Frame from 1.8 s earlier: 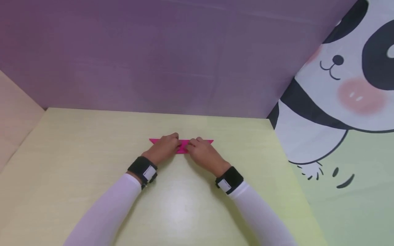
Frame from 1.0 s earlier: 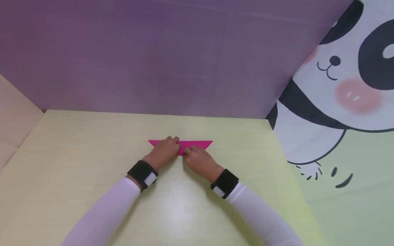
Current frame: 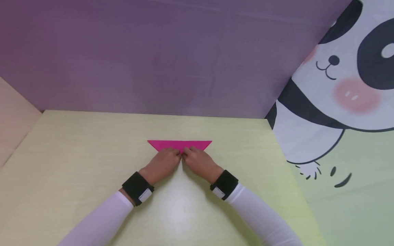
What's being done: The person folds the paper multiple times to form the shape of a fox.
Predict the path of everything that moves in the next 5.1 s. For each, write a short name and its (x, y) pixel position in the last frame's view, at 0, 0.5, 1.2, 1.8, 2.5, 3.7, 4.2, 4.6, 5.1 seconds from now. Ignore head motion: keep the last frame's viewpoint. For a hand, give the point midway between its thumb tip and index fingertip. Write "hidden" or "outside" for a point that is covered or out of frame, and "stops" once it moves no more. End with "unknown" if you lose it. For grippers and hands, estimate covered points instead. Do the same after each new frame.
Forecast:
left hand: (178, 157) (178, 156) (179, 158) (180, 158) (179, 158) (178, 159) (176, 160) (173, 160) (166, 160)
right hand: (187, 154) (185, 155) (187, 158) (194, 158) (202, 158) (186, 157) stops

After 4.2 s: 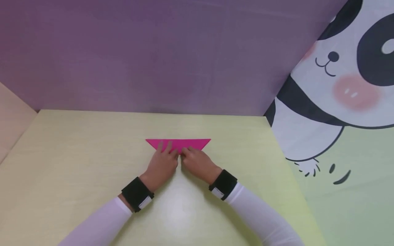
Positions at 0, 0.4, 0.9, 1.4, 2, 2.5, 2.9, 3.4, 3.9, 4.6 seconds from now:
pink origami paper: (179, 146) (178, 147) (178, 147) (178, 146) (178, 146) (179, 150) (179, 155) (181, 149) stops
left hand: (175, 158) (171, 158) (165, 158) (162, 159) (168, 154) (171, 152) (174, 151) (180, 143) (184, 144) (181, 145)
right hand: (185, 155) (185, 155) (186, 156) (186, 155) (185, 154) (183, 155) (185, 150) (186, 142) (187, 142) (195, 146)

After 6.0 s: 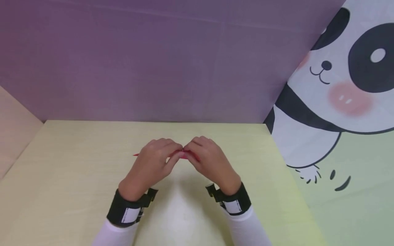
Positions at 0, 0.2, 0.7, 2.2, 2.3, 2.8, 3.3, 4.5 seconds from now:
pink origami paper: (183, 155) (183, 157) (181, 159) (186, 143) (186, 144) (184, 150) (181, 155) (184, 155)
left hand: (184, 153) (183, 152) (175, 155) (171, 145) (172, 146) (171, 152) (169, 159) (180, 156)
right hand: (183, 155) (184, 154) (189, 155) (199, 147) (199, 147) (196, 152) (193, 159) (192, 161)

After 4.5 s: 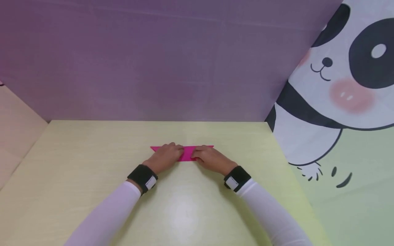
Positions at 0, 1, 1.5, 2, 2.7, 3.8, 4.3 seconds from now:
right hand: (194, 159) (209, 147) (198, 154) (193, 159) (189, 162) stops

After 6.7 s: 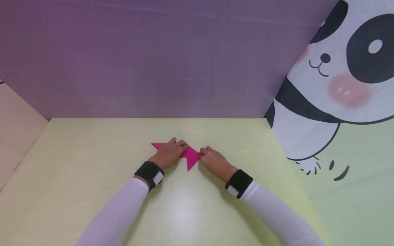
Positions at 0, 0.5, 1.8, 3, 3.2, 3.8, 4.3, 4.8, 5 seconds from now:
pink origami paper: (188, 154) (188, 154) (185, 153) (179, 152) (179, 151) (182, 152) (183, 153) stops
left hand: (186, 150) (185, 150) (184, 148) (165, 148) (166, 146) (175, 153) (182, 160) (182, 165) (182, 165)
right hand: (204, 156) (204, 157) (190, 150) stops

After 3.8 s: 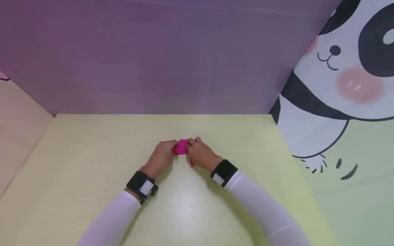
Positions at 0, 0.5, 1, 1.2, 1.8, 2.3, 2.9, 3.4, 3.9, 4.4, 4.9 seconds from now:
pink origami paper: (183, 148) (185, 149) (185, 150) (186, 150) (186, 152) (186, 153) (185, 155) (185, 155) stops
left hand: (177, 149) (183, 156) (183, 161) (183, 161) (186, 159) (186, 160) (182, 155) (182, 154) (180, 156) (175, 163) (173, 164)

